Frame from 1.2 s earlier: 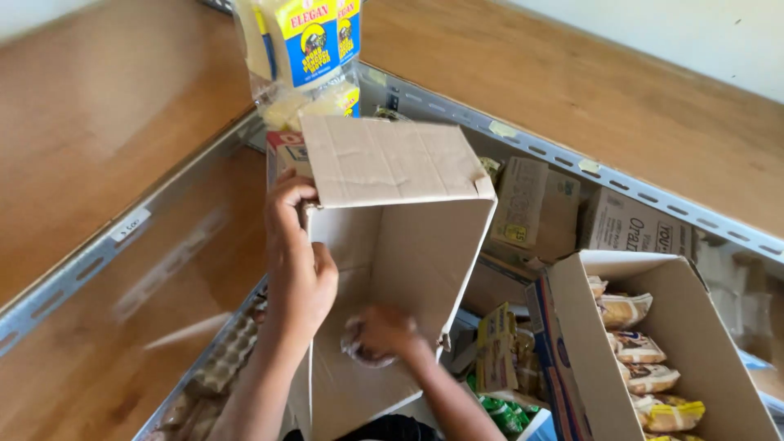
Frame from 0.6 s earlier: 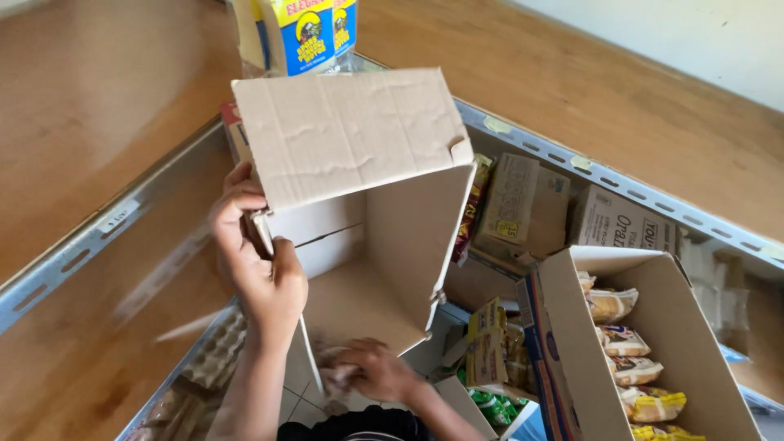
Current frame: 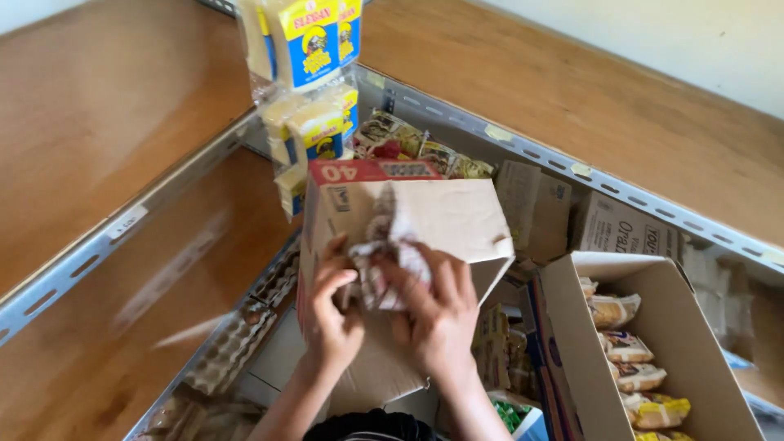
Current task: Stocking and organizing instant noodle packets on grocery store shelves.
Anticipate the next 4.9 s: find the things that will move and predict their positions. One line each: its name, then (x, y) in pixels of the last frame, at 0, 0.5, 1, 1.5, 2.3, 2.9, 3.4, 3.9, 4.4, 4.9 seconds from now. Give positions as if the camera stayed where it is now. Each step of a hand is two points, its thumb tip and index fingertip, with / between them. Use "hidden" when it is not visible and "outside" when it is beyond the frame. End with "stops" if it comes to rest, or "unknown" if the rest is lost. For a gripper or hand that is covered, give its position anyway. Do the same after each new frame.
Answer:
empty cardboard noodle box: (398, 269) (391, 283) (395, 235) (402, 131) (223, 68) (210, 67) (143, 70) (124, 67) (95, 42) (83, 54)
checkered cleaning cloth: (387, 260) (507, 292) hidden hidden hidden hidden hidden hidden (310, 67) (269, 10)
left hand: (350, 288)/(340, 275) (321, 291)/(336, 260) (390, 312)/(389, 243) (258, 269)/(198, 197) (111, 239)/outside (164, 75)/(117, 14) outside outside outside outside
right hand: (414, 292)/(404, 261) (498, 304)/(497, 285) (468, 293)/(469, 290) (470, 232)/(451, 228) (347, 136)/(349, 134) (337, 133)/(345, 102) (291, 76)/(305, 49) (272, 51)/(280, 29) (258, 87)/(265, 54) (235, 32)/outside

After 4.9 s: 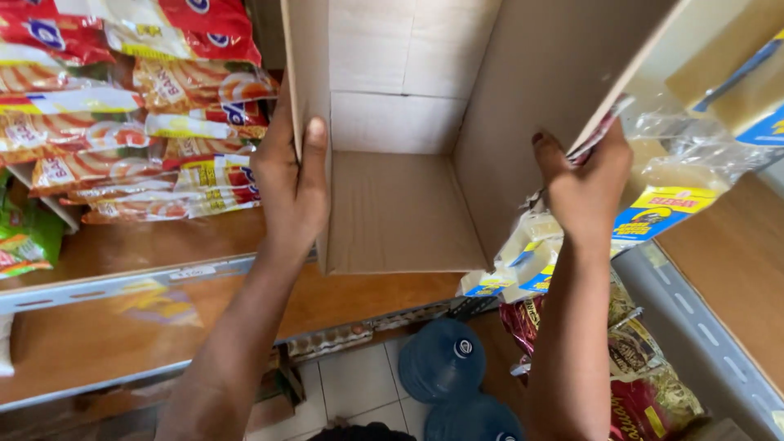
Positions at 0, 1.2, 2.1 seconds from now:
empty cardboard noodle box: (429, 116) (384, 81) (399, 73)
checkered cleaning cloth: (590, 145) (508, 116) (411, 156)
left hand: (316, 119)/(294, 76) (314, 215)/(287, 173) (367, 248)/(348, 206)
right hand: (543, 145)/(567, 108) (477, 117)/(497, 77) (417, 194)/(423, 165)

